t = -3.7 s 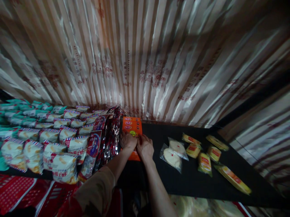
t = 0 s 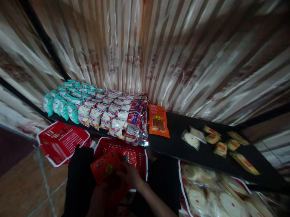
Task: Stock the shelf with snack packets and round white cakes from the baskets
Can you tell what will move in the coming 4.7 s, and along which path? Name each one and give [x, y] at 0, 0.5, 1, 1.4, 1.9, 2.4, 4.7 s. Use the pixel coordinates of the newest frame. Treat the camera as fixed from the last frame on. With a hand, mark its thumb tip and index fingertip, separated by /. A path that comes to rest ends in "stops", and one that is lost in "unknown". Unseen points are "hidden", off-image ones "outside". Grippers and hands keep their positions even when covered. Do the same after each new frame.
orange snack packet: [108, 171] [130, 167] [166, 161] [166, 141] [162, 131] [160, 130] [158, 128]
right hand: [119, 173]/[118, 165] [140, 170]/[138, 166] [176, 156]/[173, 153] [174, 138]/[173, 136] [168, 127]/[168, 124] [165, 125]/[165, 124] [155, 124]/[158, 118]

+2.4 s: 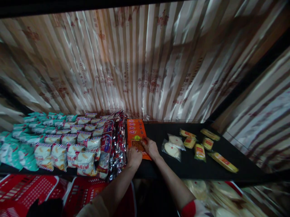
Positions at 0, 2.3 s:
right hand: [142, 140]/[143, 138] [132, 142]/[135, 133]

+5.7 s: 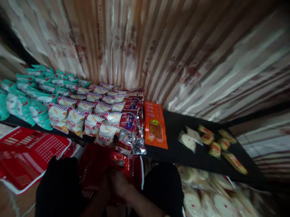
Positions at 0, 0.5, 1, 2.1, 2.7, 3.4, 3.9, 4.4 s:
orange snack packet: [103, 169] [95, 193] [144, 197] [164, 143] [160, 141] [160, 139] [158, 138] [158, 139]
right hand: [111, 184]/[107, 178] [113, 206]/[111, 189] [157, 198]/[155, 178] [169, 138]/[167, 134] [164, 136]/[164, 130] [166, 136]/[164, 129] [165, 135]/[164, 129] [165, 138]/[164, 132]

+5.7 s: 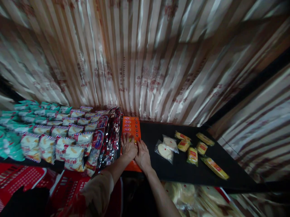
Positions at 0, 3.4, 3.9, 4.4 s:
orange snack packet: hidden outside [109, 202] [141, 198]
right hand: [136, 151]/[137, 142] outside [126, 204]/[128, 194] [151, 195]/[153, 185]

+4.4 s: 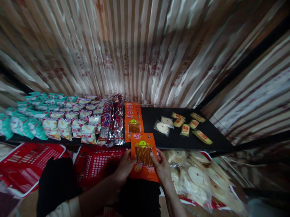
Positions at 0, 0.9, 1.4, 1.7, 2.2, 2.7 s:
orange snack packet: [144, 156] [135, 133] [135, 134] stops
left hand: [138, 157]/[137, 149] [133, 152]/[136, 141] stops
right hand: [151, 153]/[153, 149] [141, 130]/[143, 126] [141, 132]/[141, 127] [140, 132]/[141, 128] [140, 132]/[141, 128] [127, 128]/[129, 122]

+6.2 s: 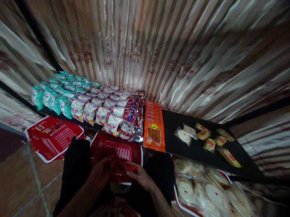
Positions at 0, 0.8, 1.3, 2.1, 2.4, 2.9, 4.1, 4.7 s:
orange snack packet: [123, 166] [159, 176] [168, 154] [157, 142] stops
right hand: [127, 173]/[123, 164] [165, 166]/[160, 159] [174, 146]/[170, 146] [165, 138]/[164, 135] [164, 138]/[163, 134] [164, 138]/[163, 134] [166, 133]/[163, 130] [168, 125]/[164, 123]

